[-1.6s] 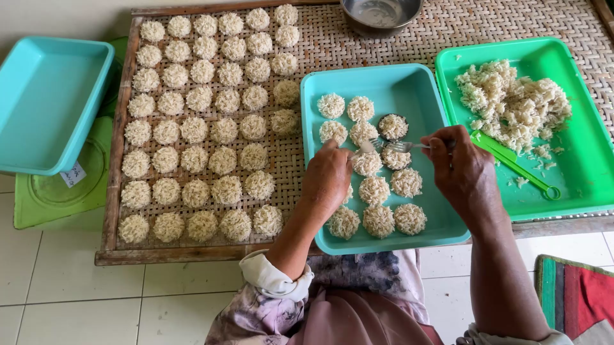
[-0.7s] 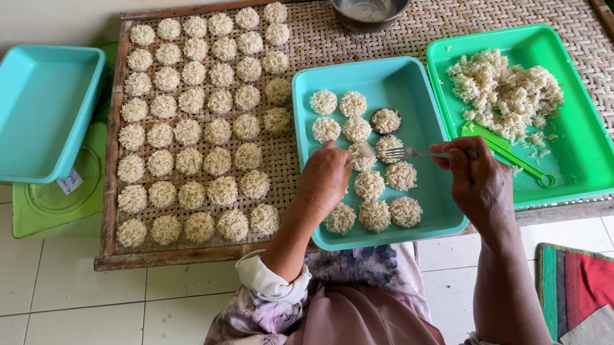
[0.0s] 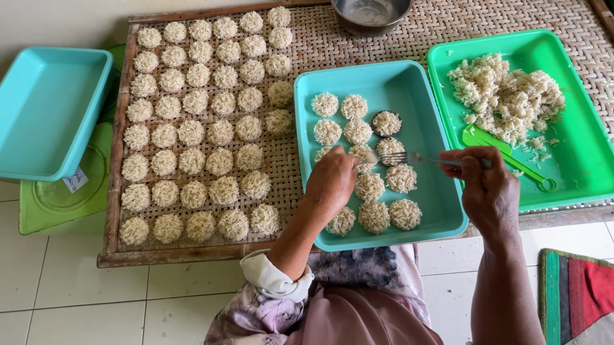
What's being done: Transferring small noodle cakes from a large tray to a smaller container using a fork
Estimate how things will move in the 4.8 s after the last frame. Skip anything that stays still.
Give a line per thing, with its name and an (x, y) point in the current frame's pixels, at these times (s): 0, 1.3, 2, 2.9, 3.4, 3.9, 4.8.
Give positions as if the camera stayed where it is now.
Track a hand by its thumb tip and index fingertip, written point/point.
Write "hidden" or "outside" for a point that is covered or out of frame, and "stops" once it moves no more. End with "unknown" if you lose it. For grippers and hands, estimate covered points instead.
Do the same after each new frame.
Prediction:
metal fork: (420, 159) (408, 117) (434, 116) (413, 122) (435, 115) (419, 116) (440, 121)
metal fork: (361, 160) (358, 123) (355, 126) (359, 128) (367, 133) (354, 129) (372, 131)
left hand: (351, 171)/(355, 167) (348, 135)/(350, 134) (348, 139)/(348, 139) (350, 139)/(349, 142) (355, 142)/(356, 144) (346, 140)/(346, 144) (365, 136)/(366, 137)
right hand: (466, 158)/(464, 158) (435, 115)/(429, 119) (463, 118)/(454, 120) (439, 120)/(432, 121) (458, 116)/(449, 118) (440, 119)/(435, 121) (465, 122)/(457, 126)

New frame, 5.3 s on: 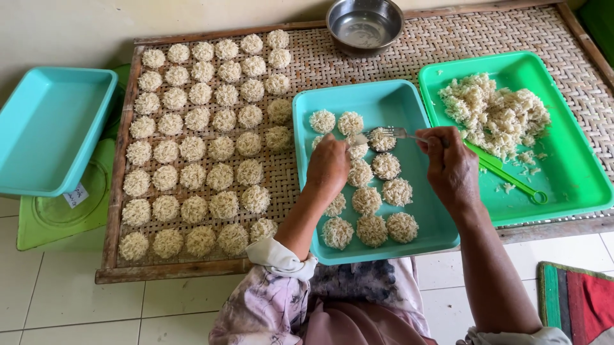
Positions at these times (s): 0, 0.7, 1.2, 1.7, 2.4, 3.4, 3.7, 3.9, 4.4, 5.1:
metal fork: (413, 136) (413, 152) (402, 166) (407, 161) (428, 159) (321, 184) (322, 185) (323, 185) (321, 180) (309, 172)
metal fork: (351, 143) (349, 149) (344, 159) (352, 170) (344, 164) (330, 170) (334, 172) (333, 174) (332, 171) (318, 162)
metal ring mold: (386, 167) (386, 167) (386, 167) (386, 167) (386, 167) (384, 166) (387, 167) (382, 166) (393, 135) (367, 114)
left hand: (346, 156)/(346, 153) (340, 158)/(341, 166) (338, 169)/(336, 170) (344, 178)/(344, 182) (335, 176)/(337, 172) (328, 185)/(328, 191) (330, 188)/(330, 192) (331, 188)/(331, 192) (327, 184)/(327, 188) (314, 172)/(316, 176)
right hand: (432, 137)/(427, 140) (443, 153)/(440, 153) (425, 166)/(422, 165) (433, 159)/(429, 161) (469, 165)/(459, 168) (404, 159)/(391, 156) (404, 161)/(397, 158) (398, 159)/(395, 155) (396, 134)/(398, 130) (385, 101)/(384, 99)

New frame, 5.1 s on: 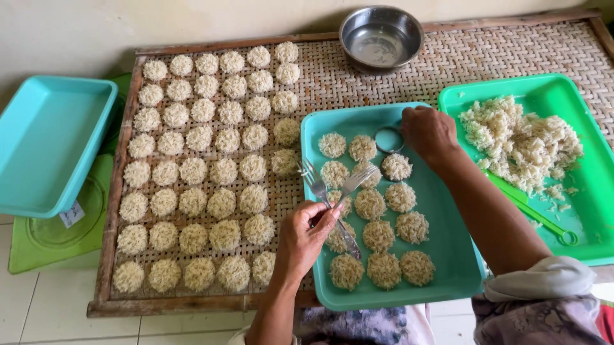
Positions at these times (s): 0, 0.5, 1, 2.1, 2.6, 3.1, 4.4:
metal fork: (330, 209) (320, 212) (320, 214) (405, 257) (496, 242) (490, 244) (434, 242)
metal fork: (341, 198) (329, 200) (331, 203) (416, 245) (508, 234) (503, 234) (442, 228)
green plastic spatula: (528, 208) (528, 208) (528, 208) (528, 204) (610, 225) (569, 206) (527, 209)
left hand: (336, 211)/(336, 213) (325, 218)/(323, 209) (329, 221)/(328, 214) (412, 260)/(409, 258) (504, 244)/(495, 249) (500, 243)/(492, 249) (441, 240)/(439, 244)
right hand: (408, 127)/(407, 124) (380, 83)/(390, 78) (384, 56)/(385, 63) (538, 227)/(547, 213) outside (565, 223)/(563, 202) (526, 159)/(540, 152)

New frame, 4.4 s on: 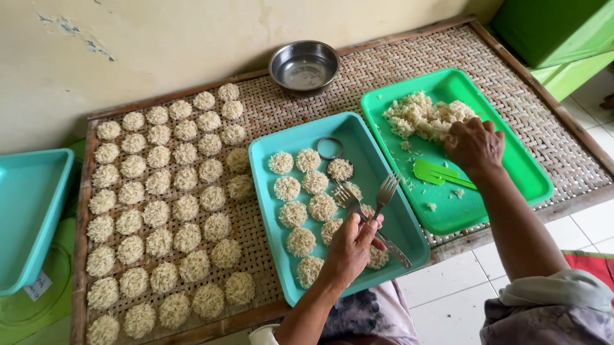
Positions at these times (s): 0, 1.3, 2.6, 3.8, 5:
metal fork: (372, 226) (358, 224) (274, 212) (267, 218) (375, 112)
metal fork: (376, 213) (364, 213) (275, 200) (271, 207) (316, 145)
small clump of sticky rice: hidden (474, 158) (358, 132) (326, 146) (326, 146)
left hand: (376, 223)/(378, 227) (364, 224)/(366, 225) (275, 208)/(281, 210) (268, 215)/(276, 214) (313, 159)/(311, 166)
right hand: (445, 140)/(454, 131) (462, 162)/(472, 142) (366, 139)/(354, 121) (333, 137)/(319, 106) (405, 125)/(406, 120)

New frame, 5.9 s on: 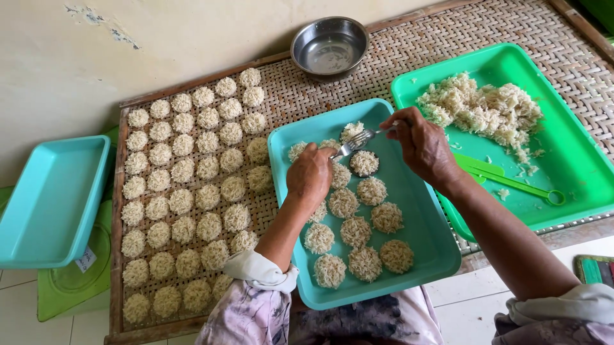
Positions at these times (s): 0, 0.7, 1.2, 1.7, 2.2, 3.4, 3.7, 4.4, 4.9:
metal fork: (378, 131) (383, 131) (384, 131) (389, 124) (408, 136) (382, 134) (386, 131) (378, 135) (382, 128)
metal fork: (338, 154) (346, 150) (348, 149) (344, 147) (343, 148) (345, 150) (344, 150) (335, 139) (339, 142)
left hand: (326, 161)/(335, 155) (337, 158)/(347, 151) (337, 159)/(346, 152) (334, 155)/(342, 149) (333, 155)/(341, 149) (335, 158)/(343, 153) (334, 160)/(341, 153) (327, 147)/(333, 140) (331, 149)/(337, 145)
right hand: (397, 123)/(388, 123) (396, 121)/(390, 123) (398, 127)/(393, 128) (405, 120)/(398, 123) (430, 130)/(423, 132) (397, 134)/(389, 131) (403, 127)/(396, 130) (397, 133)/(392, 136) (398, 127)/(392, 129)

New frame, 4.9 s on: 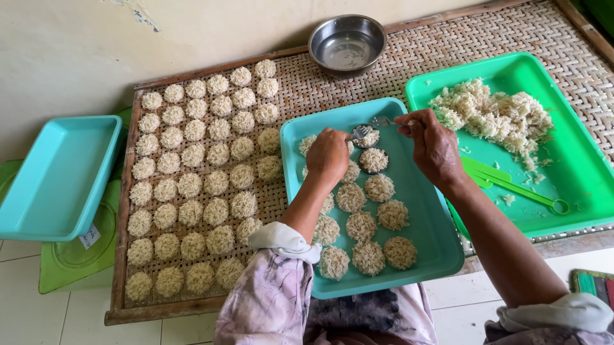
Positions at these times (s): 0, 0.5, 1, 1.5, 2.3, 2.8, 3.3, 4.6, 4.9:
metal fork: (397, 123) (397, 126) (395, 121) (395, 124) (392, 117) (391, 117) (404, 126) (395, 132) (391, 135)
metal fork: (351, 137) (350, 132) (346, 136) (347, 136) (346, 139) (347, 138) (349, 134) (346, 151) (332, 143)
left hand: (343, 143)/(350, 140) (339, 138)/(347, 135) (336, 143)/(344, 140) (336, 143)/(343, 139) (337, 145)/(344, 142) (338, 144)/(345, 140) (340, 142)/(348, 137) (335, 159)/(343, 154) (324, 151)/(330, 144)
right hand: (413, 122)/(407, 124) (412, 123)/(406, 125) (416, 114)/(409, 119) (419, 113)/(409, 117) (409, 106)/(402, 109) (409, 107)/(402, 111) (427, 112)/(418, 117) (417, 124)/(411, 127) (412, 127)/(406, 131)

